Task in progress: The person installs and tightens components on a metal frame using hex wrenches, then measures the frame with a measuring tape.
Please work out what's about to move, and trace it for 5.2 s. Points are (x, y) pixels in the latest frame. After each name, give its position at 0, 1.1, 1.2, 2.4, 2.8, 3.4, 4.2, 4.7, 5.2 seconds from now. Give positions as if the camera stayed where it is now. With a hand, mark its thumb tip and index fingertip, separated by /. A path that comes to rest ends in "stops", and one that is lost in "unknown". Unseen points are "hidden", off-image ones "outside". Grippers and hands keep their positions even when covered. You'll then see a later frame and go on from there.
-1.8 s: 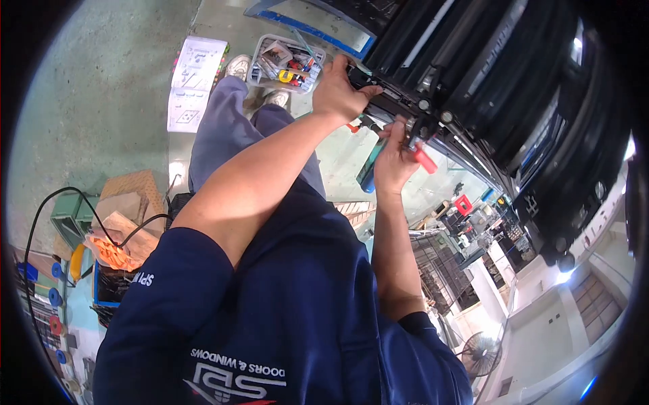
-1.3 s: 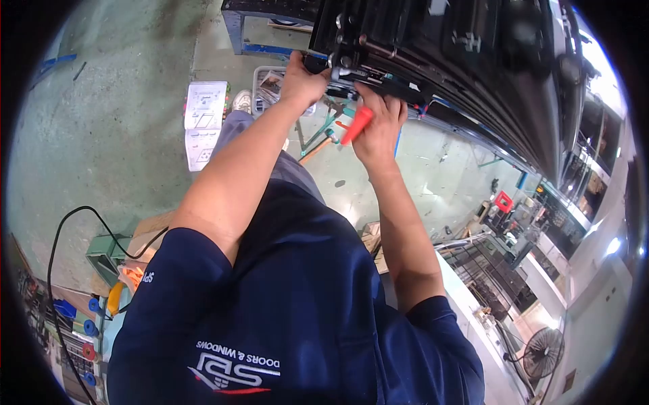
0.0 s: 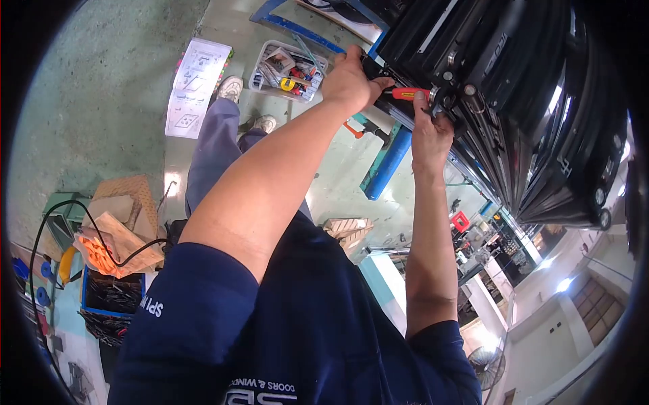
right hand: (418, 95)/(415, 99) (401, 93)/(406, 90) (400, 92)/(406, 89) (408, 98)/(418, 101) (403, 101)/(413, 101) (396, 101)/(405, 87) (406, 130)/(411, 121) (410, 107)/(424, 107) (397, 108)/(409, 101)

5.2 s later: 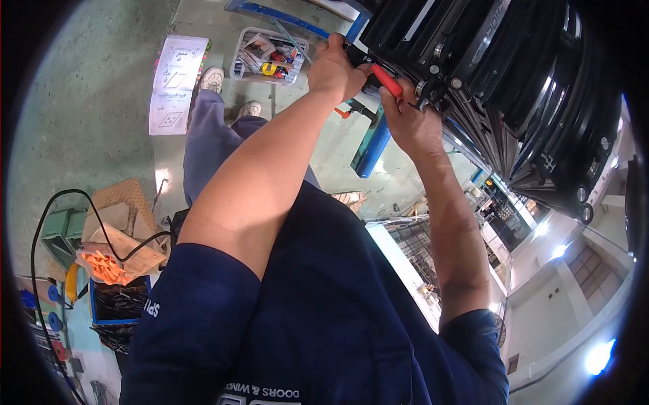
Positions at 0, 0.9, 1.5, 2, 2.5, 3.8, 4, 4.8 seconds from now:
right hand: (384, 93)/(395, 85) (387, 85)/(393, 85) (387, 84)/(392, 83) (386, 77)/(391, 82) (388, 70)/(386, 78) (389, 84)/(398, 88) stops

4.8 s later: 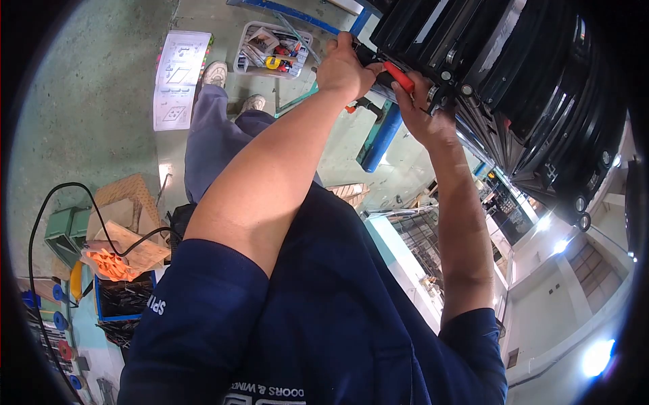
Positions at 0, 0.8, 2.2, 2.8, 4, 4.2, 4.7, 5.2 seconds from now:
right hand: (396, 86)/(406, 77) (405, 64)/(391, 84) (394, 83)/(401, 76) (398, 69)/(392, 87) (407, 68)/(390, 79) (410, 72)/(394, 85) (398, 85)/(405, 81) (395, 65)/(387, 85)

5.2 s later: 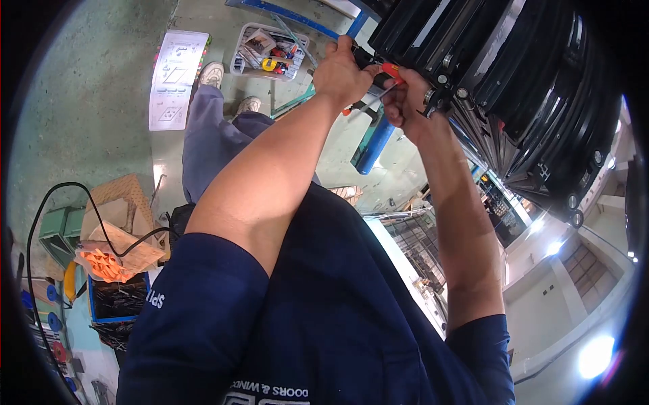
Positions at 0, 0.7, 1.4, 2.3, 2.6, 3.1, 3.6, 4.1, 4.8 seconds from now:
right hand: (392, 68)/(384, 87) (394, 89)/(401, 83) (397, 69)/(388, 88) (393, 86)/(401, 85) (403, 69)/(389, 86) (389, 92)/(400, 93) (395, 68)/(383, 86) (391, 90)/(400, 86) (401, 71)/(385, 84)

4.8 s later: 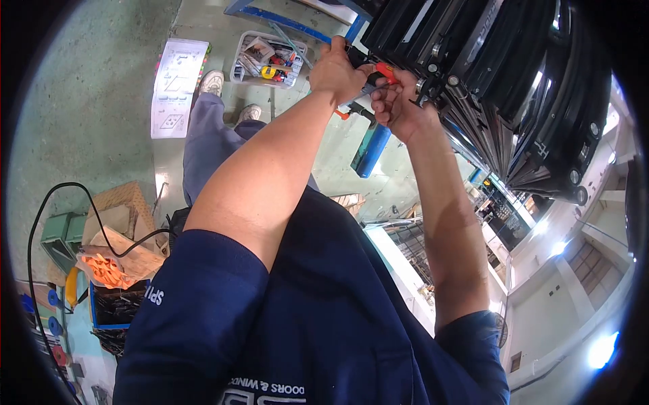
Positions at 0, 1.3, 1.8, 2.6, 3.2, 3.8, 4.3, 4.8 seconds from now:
red T-handle hex wrench: (386, 73) (398, 171) (411, 164) (416, 128) (412, 170) (410, 171) (404, 134) (401, 118)
blue and red T-handle hex wrench: hidden (417, 110) (417, 110) (417, 110) (401, 117) (381, 125) (374, 105) (376, 106)
left hand: (373, 69)/(344, 46) (390, 89)/(398, 83) (383, 75)/(386, 66) (395, 91)/(380, 89) (417, 121)/(429, 111) (390, 132)/(388, 125) (392, 90)/(382, 90) (393, 88)/(385, 89)
right hand: (395, 68)/(380, 82) (397, 176)/(391, 173) (410, 168)/(404, 164) (417, 134)/(412, 128) (412, 172)/(410, 162) (411, 168)/(414, 161) (421, 141)/(421, 130) (424, 123)/(428, 108)

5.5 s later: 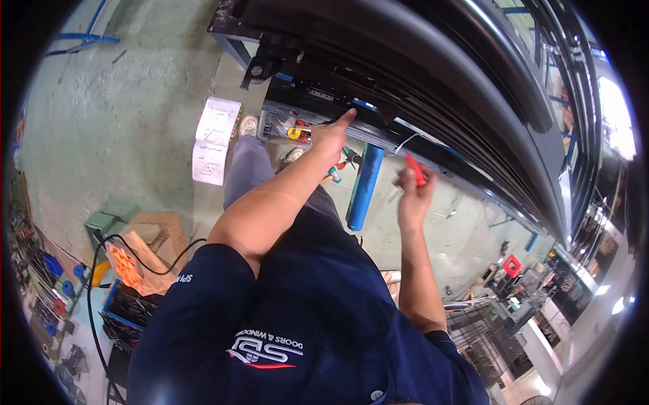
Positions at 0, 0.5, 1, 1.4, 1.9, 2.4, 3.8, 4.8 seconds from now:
red T-handle hex wrench: (416, 171) (370, 119) (366, 117) (368, 109) (372, 112) (359, 111) (365, 117) (381, 112)
blue and red T-handle hex wrench: (341, 154) (340, 155) (340, 156) (327, 158) (305, 155) (303, 142) (298, 140) (297, 141)
left hand: (356, 111)/(348, 117) (352, 106)/(345, 124) (349, 104)/(348, 115) (347, 113)/(341, 119) (325, 117)/(326, 119) (321, 110)/(323, 137) (318, 112)/(320, 124) (319, 118)/(318, 129)
right hand: (409, 169)/(414, 165) (365, 118)/(368, 116) (360, 113)/(361, 110) (358, 105)/(369, 112) (353, 107)/(363, 110) (367, 102)/(358, 107) (365, 100)/(360, 106) (363, 109)/(373, 119)

